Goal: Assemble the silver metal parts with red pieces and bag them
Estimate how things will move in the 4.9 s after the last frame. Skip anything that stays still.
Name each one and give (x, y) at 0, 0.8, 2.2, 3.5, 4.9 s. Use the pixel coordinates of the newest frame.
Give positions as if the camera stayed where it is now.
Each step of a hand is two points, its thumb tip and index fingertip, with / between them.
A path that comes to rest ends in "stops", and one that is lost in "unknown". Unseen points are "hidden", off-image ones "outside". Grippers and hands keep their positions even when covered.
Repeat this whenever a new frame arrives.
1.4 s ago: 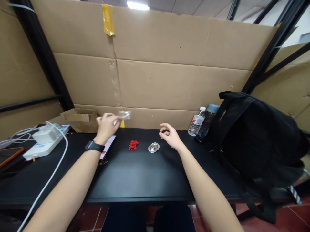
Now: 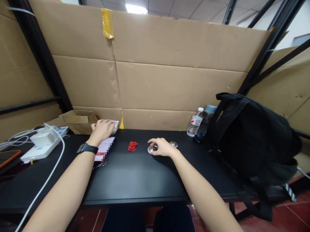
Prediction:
silver metal disc: hidden (156, 149) (156, 149) (155, 148) (152, 154)
silver metal disc: (153, 148) (150, 138) (168, 140) hidden hidden
small red plastic peg: hidden (149, 138) (141, 144) hidden hidden
small red plastic peg: hidden (155, 149) (155, 149) (155, 149) (145, 147)
left hand: (115, 124)/(115, 125) (148, 140)/(149, 139) (137, 144)/(138, 146) (141, 145)/(141, 146) (144, 143)/(144, 145)
right hand: (153, 153)/(148, 144) (148, 141)/(152, 133) (171, 146)/(166, 139) (161, 151)/(156, 148) (152, 151)/(153, 152)

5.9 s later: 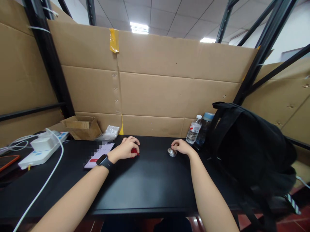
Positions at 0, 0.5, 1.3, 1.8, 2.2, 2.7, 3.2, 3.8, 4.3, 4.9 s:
left hand: (136, 154)/(138, 154) (139, 153)/(139, 155) (136, 144)/(134, 146) (136, 145)/(136, 146) (146, 154)/(146, 146) (145, 151)/(146, 145) (145, 153)/(145, 145) (144, 153)/(146, 146) (139, 151)/(141, 147) (138, 153)/(137, 155)
right hand: (172, 149)/(172, 148) (172, 157)/(170, 150) (172, 157)/(170, 149) (171, 156)/(168, 147) (159, 152)/(163, 143) (158, 148)/(162, 142) (158, 148)/(162, 142) (158, 148)/(161, 142) (170, 156)/(167, 145) (173, 156)/(169, 148)

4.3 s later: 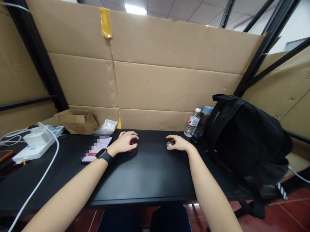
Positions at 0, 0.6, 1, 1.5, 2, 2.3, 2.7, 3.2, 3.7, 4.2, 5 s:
silver metal disc: (170, 146) (170, 145) (169, 145) (169, 145) (166, 140) (155, 139) (149, 140) (148, 140) (147, 139) (148, 141) (154, 147)
small red plastic peg: hidden hidden hidden (149, 156) (149, 149) (145, 142) (146, 140) (147, 140) (148, 140) (148, 141) (155, 142)
left hand: (137, 145)/(139, 141) (136, 147)/(136, 148) (141, 143)/(140, 144) (150, 156)/(150, 153) (147, 149)/(146, 150) (145, 142)/(147, 140) (146, 140)/(147, 141) (146, 140)/(147, 141) (144, 139)/(146, 141) (145, 141)/(148, 141) (133, 137)/(134, 136)
right hand: (168, 149)/(165, 139) (171, 149)/(167, 141) (171, 149)/(167, 142) (172, 148)/(167, 142) (167, 146)/(163, 140) (156, 146)/(154, 135) (149, 146)/(149, 136) (147, 147)/(149, 136) (148, 144)/(148, 144) (150, 143)/(149, 146) (157, 143)/(157, 146)

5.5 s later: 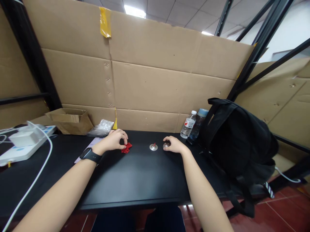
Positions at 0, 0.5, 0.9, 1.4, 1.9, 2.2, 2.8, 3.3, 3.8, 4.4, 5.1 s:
silver metal disc: (166, 146) (166, 147) (166, 147) (165, 145) (166, 147) (165, 145) (165, 143) (163, 142) (153, 142) (146, 143) (145, 143)
small red plastic peg: hidden hidden hidden hidden hidden hidden (140, 157) (142, 155) (143, 147) (144, 142) (143, 143)
left hand: (125, 146)/(125, 145) (124, 148)/(124, 147) (125, 147)/(124, 148) (125, 148)/(124, 148) (126, 147)/(124, 148) (128, 146)/(126, 147) (141, 157)/(138, 157) (141, 152)/(140, 155) (143, 146)/(143, 147) (143, 142)/(143, 143) (143, 143)/(143, 144)
right hand: (165, 150)/(164, 142) (168, 150)/(165, 144) (168, 150)/(165, 144) (168, 150)/(165, 144) (168, 150)/(165, 143) (168, 149)/(165, 143) (166, 148)/(164, 142) (164, 148)/(161, 141) (154, 149)/(152, 139) (146, 150)/(146, 139) (145, 149)/(146, 139)

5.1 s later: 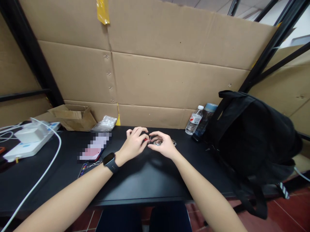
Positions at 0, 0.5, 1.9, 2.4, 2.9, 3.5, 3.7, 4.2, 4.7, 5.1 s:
small clear plastic bag: hidden hidden hidden hidden hidden hidden hidden (110, 121) (111, 122) (141, 129)
silver metal disc: (149, 140) (149, 140) (147, 150) (147, 156) (146, 155) (147, 147) (147, 152) stops
small red plastic peg: (147, 140) (147, 140) (149, 150) (148, 152) stops
left hand: (147, 140)/(147, 141) (147, 141)/(148, 141) (148, 154)/(150, 151) (149, 153)/(147, 154) (148, 152)/(147, 153) (145, 144)/(145, 145) (148, 150)/(146, 151) (108, 126)/(115, 121) (107, 124)/(112, 120) (142, 133)/(146, 129)
right hand: (149, 147)/(150, 136) (151, 145)/(152, 139) (153, 149)/(151, 150) (158, 142)/(155, 142) (161, 143)/(158, 144) (160, 143)/(161, 145) (160, 144)/(160, 146) (159, 146)/(159, 147) stops

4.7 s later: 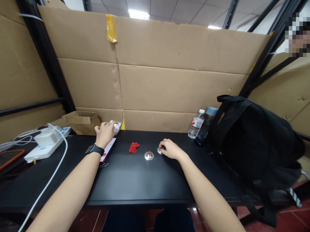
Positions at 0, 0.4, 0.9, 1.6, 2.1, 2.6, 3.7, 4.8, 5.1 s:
small clear plastic bag: (116, 126) (144, 132) (154, 140) (154, 140) (154, 140) hidden (153, 141) (154, 145) (156, 146)
silver metal disc: (160, 151) (160, 150) (160, 150) (163, 150) (155, 145) (154, 140) (161, 138) (165, 136) (166, 139)
silver metal disc: (149, 156) (149, 156) (150, 156) (150, 156) (152, 144) (153, 140) (160, 138) (164, 136) (165, 139)
small red plastic peg: hidden hidden (162, 148) (165, 148) (161, 144) (156, 139) (163, 139) (168, 137) (169, 139)
small red plastic peg: (150, 153) (150, 153) (150, 154) hidden hidden (151, 140) (158, 139) (162, 139) hidden
left hand: (112, 128)/(117, 124) (145, 136)/(149, 132) (150, 154)/(149, 157) (151, 152)/(149, 153) (149, 143)/(150, 145) (151, 140)/(151, 141) (150, 145)/(150, 140) (155, 157)/(159, 148) (156, 158)/(158, 150)
right hand: (162, 149)/(160, 149) (161, 151)/(160, 150) (162, 150)/(160, 150) (166, 149)/(166, 150) (158, 144)/(159, 145) (155, 139)/(156, 140) (159, 142)/(159, 135) (163, 141)/(163, 134) (165, 144)/(164, 137)

